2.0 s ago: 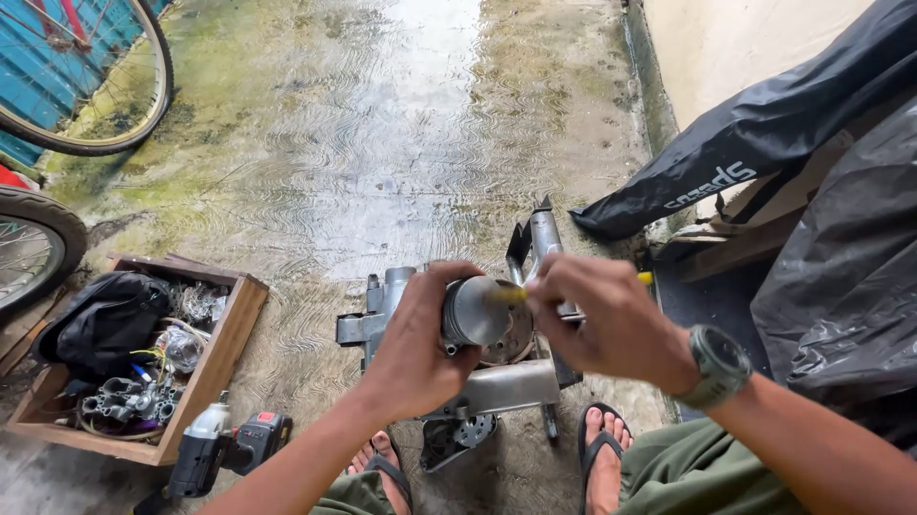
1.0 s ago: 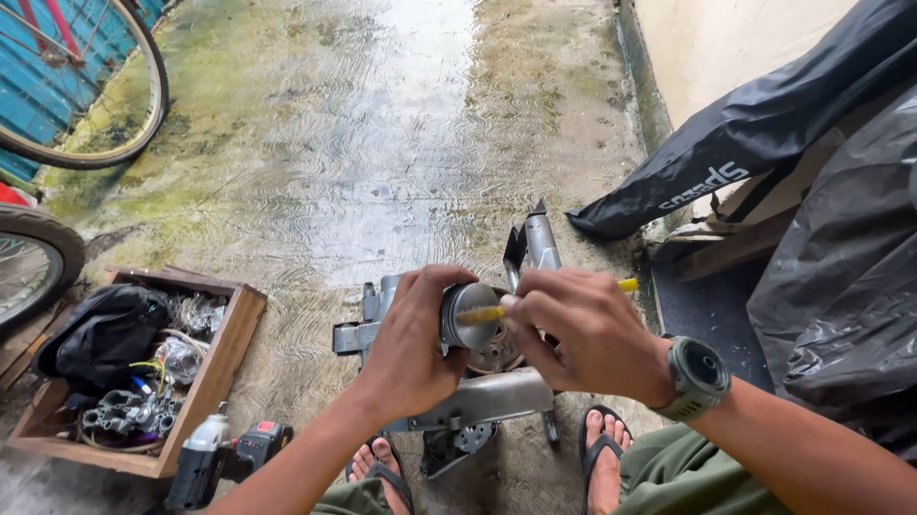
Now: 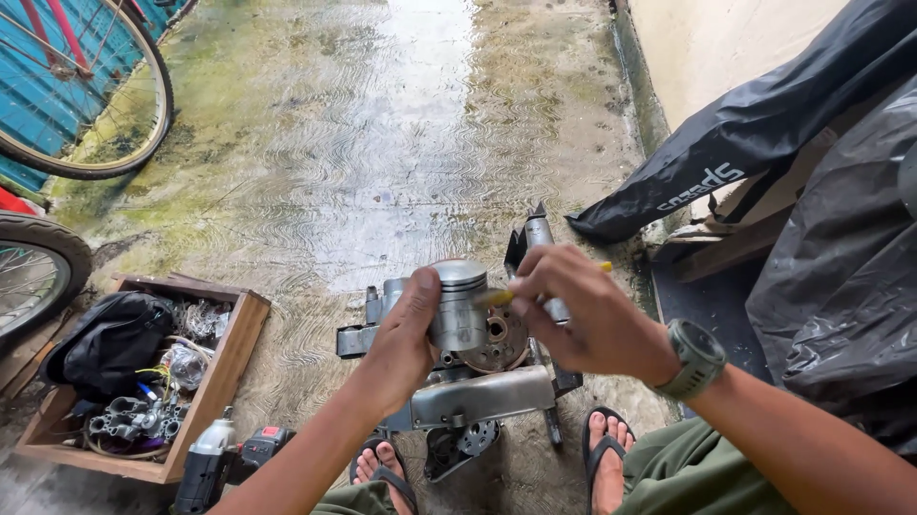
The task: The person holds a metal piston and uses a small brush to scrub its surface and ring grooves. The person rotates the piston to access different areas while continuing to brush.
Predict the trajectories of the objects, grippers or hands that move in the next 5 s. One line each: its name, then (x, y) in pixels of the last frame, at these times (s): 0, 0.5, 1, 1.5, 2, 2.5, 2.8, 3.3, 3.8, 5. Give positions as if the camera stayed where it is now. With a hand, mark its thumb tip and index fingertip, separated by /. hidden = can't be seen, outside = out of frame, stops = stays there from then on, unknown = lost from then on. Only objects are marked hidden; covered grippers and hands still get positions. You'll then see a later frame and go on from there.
left hand: (426, 271)/(473, 274) (436, 286)/(454, 267) (447, 284)/(455, 273) (440, 277)/(467, 258) (434, 264)/(473, 256) (422, 264)/(453, 252) (421, 264)/(452, 251) (417, 263)/(449, 252) (450, 266)/(457, 250) (449, 268)/(487, 262)
right hand: (520, 298)/(520, 300) (528, 296)/(533, 304) (523, 296)/(532, 305) (518, 320)/(528, 330) (514, 337)/(527, 348) (525, 317)/(541, 327) (524, 331)/(536, 344) (526, 320)/(537, 335) (525, 317)/(540, 331) (525, 326)/(536, 341)

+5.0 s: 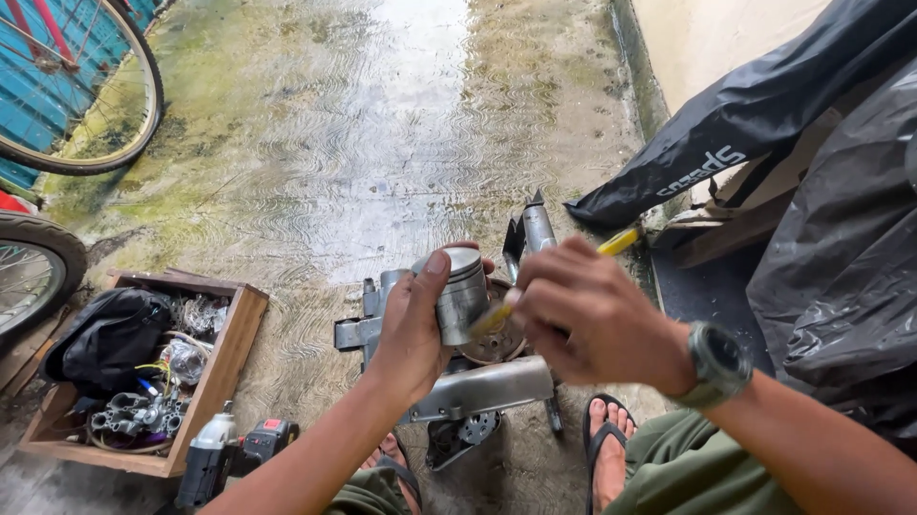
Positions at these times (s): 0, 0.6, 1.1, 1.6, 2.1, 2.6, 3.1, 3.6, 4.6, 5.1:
silver metal piston: (458, 295) (463, 297) (465, 296) (463, 292) (456, 295) (461, 299) (465, 297) (474, 298) stops
small yellow-handled brush: (555, 280) (573, 265) (572, 265) (558, 282) (564, 274) (565, 268) (563, 269) (555, 284) (569, 255) (543, 264)
left hand: (442, 259)/(482, 252) (441, 254)/(481, 248) (434, 256)/(485, 245) (430, 256)/(477, 243) (415, 253)/(475, 238) (420, 255)/(486, 247) (433, 253)/(483, 239) (448, 260)/(479, 247) (435, 259)/(467, 238) (439, 255)/(478, 239)
right hand: (520, 316)/(532, 332) (536, 290)/(551, 306) (537, 289)/(546, 304) (518, 311)/(535, 329) (526, 297)/(537, 315) (533, 290)/(540, 304) (532, 287)/(540, 301) (523, 305)/(530, 320) (541, 274)/(549, 281) (533, 266)/(542, 270)

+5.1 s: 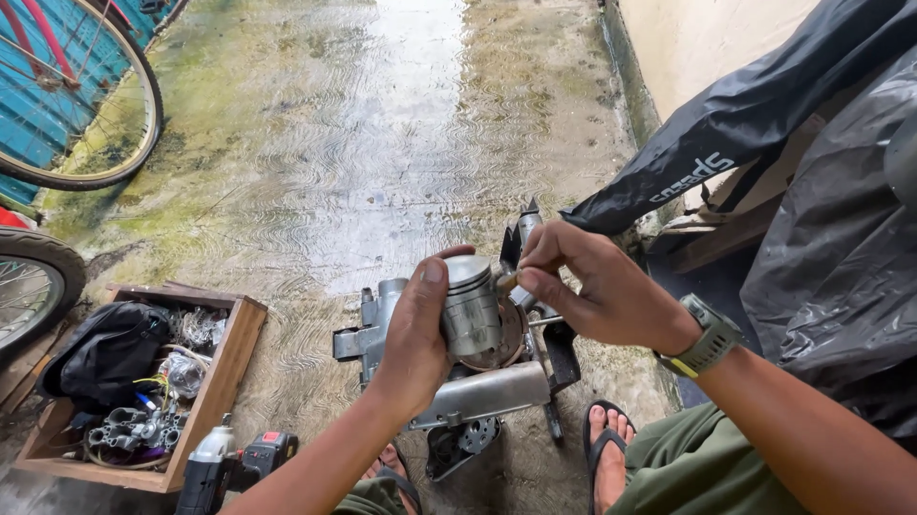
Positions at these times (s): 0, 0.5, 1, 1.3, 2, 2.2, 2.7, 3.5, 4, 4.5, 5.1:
small yellow-handled brush: (536, 270) (545, 271) (553, 268) (551, 272) (562, 256) (562, 255) (560, 257) (559, 259) (557, 265) (554, 271) (559, 264)
left hand: (433, 264)/(472, 247) (454, 269)/(480, 255) (456, 280)/(470, 265) (455, 281)/(472, 262) (445, 275)/(469, 256) (443, 273)/(464, 254) (447, 274)/(457, 257) (454, 272)/(454, 259) (454, 279)/(463, 256) (464, 283)/(456, 265) (457, 279)/(462, 260)
right hand: (526, 272)/(535, 276) (517, 299)/(537, 293) (515, 293)/(556, 294) (508, 308)/(539, 299) (520, 279)/(548, 280) (520, 279)/(546, 279) (516, 288)/(546, 292) (510, 287)/(542, 285) (509, 305)/(543, 301) (503, 307)/(539, 304) (513, 286)/(545, 303)

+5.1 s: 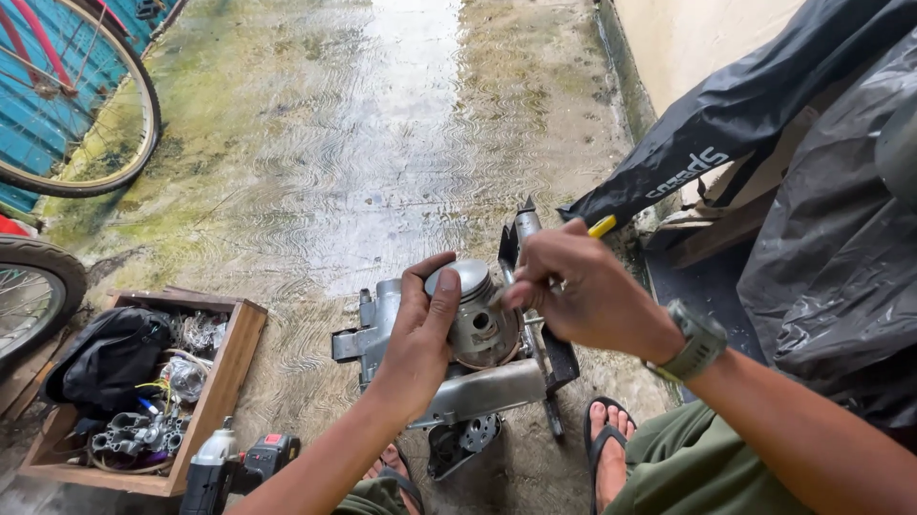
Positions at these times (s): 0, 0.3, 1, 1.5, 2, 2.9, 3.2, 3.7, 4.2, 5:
small yellow-handled brush: (552, 262) (553, 258) (544, 269) (544, 267) (542, 272) (547, 263) (544, 264) (541, 273) (541, 265) (521, 287)
left hand: (450, 279)/(456, 260) (448, 277)/(450, 262) (448, 275)/(454, 260) (447, 273)/(458, 261) (447, 275)/(458, 264) (447, 278)/(448, 260) (441, 276)/(441, 258) (443, 281)/(442, 259) (431, 273)/(462, 251) (429, 267)/(464, 265)
right hand: (506, 284)/(538, 302) (509, 277)/(532, 300) (484, 302)/(531, 309) (485, 306)/(533, 307) (480, 315)/(530, 313) (497, 285)/(545, 291) (505, 276)/(538, 290) (497, 291)/(534, 302) (524, 270)/(555, 271) (509, 289)/(536, 293)

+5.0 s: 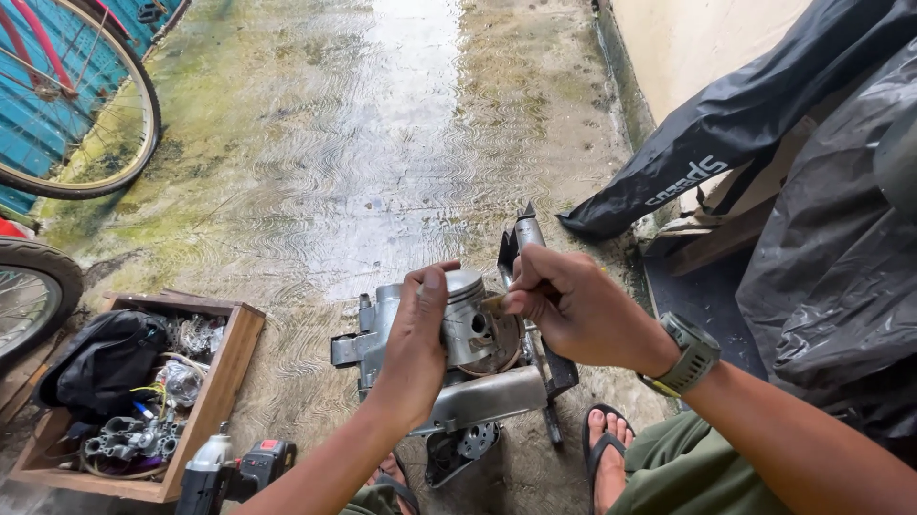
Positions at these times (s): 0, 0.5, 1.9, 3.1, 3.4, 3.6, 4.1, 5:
small yellow-handled brush: (523, 293) (530, 288) (553, 272) (544, 293) (546, 291) (547, 294) (543, 301) (554, 288)
left hand: (431, 273)/(465, 271) (418, 278)/(455, 266) (429, 274)/(459, 265) (456, 278)/(472, 286) (455, 279)/(473, 289) (452, 279)/(475, 286) (461, 280)/(474, 289) (467, 287)/(455, 274)
right hand: (511, 295)/(538, 300) (514, 287)/(549, 293) (520, 287)/(546, 297) (489, 325)/(521, 336) (492, 321)/(516, 336) (493, 320)/(528, 336) (485, 335)/(518, 348) (498, 318)/(514, 336)

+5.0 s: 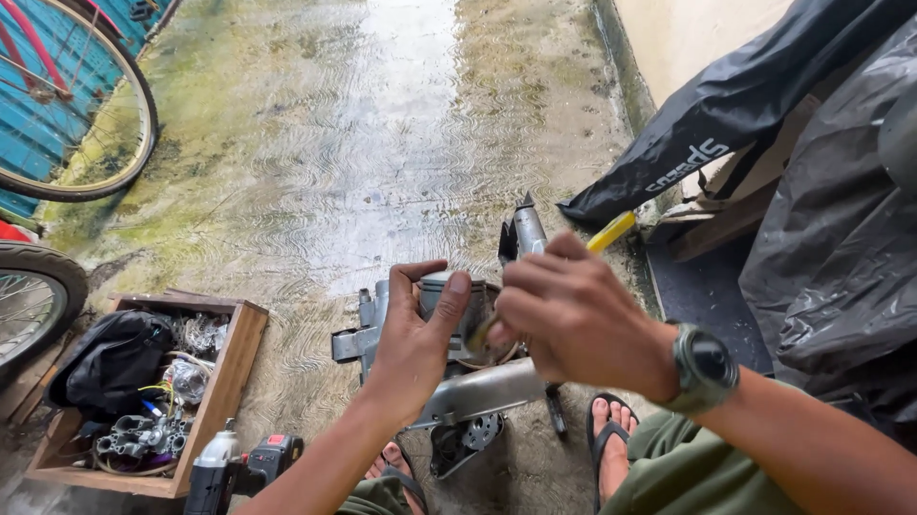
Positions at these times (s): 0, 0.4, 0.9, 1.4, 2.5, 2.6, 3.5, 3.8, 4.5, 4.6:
silver metal piston: (451, 312) (451, 311) (457, 314) (447, 299) (435, 298) (430, 288) (431, 290) (432, 294) (439, 303) (430, 300)
small yellow-handled brush: (550, 280) (552, 284) (545, 298) (553, 276) (520, 302) (536, 278) (536, 279) (534, 289) (523, 308) (540, 280)
left hand: (462, 282)/(451, 269) (464, 282)/(452, 271) (453, 273)/(455, 266) (414, 267)/(438, 241) (390, 262)/(408, 248) (387, 260)/(405, 247) (383, 261)/(406, 246) (383, 263)/(404, 248) (393, 266)/(420, 249) (387, 266)/(418, 248)
right hand: (494, 312)/(510, 330) (485, 330)/(498, 340) (494, 322)/(504, 348) (497, 315)/(542, 309) (459, 330)/(499, 345) (473, 311)/(503, 321) (474, 305)/(505, 319) (470, 319)/(505, 330) (476, 328)/(504, 351) (481, 309)/(528, 322)

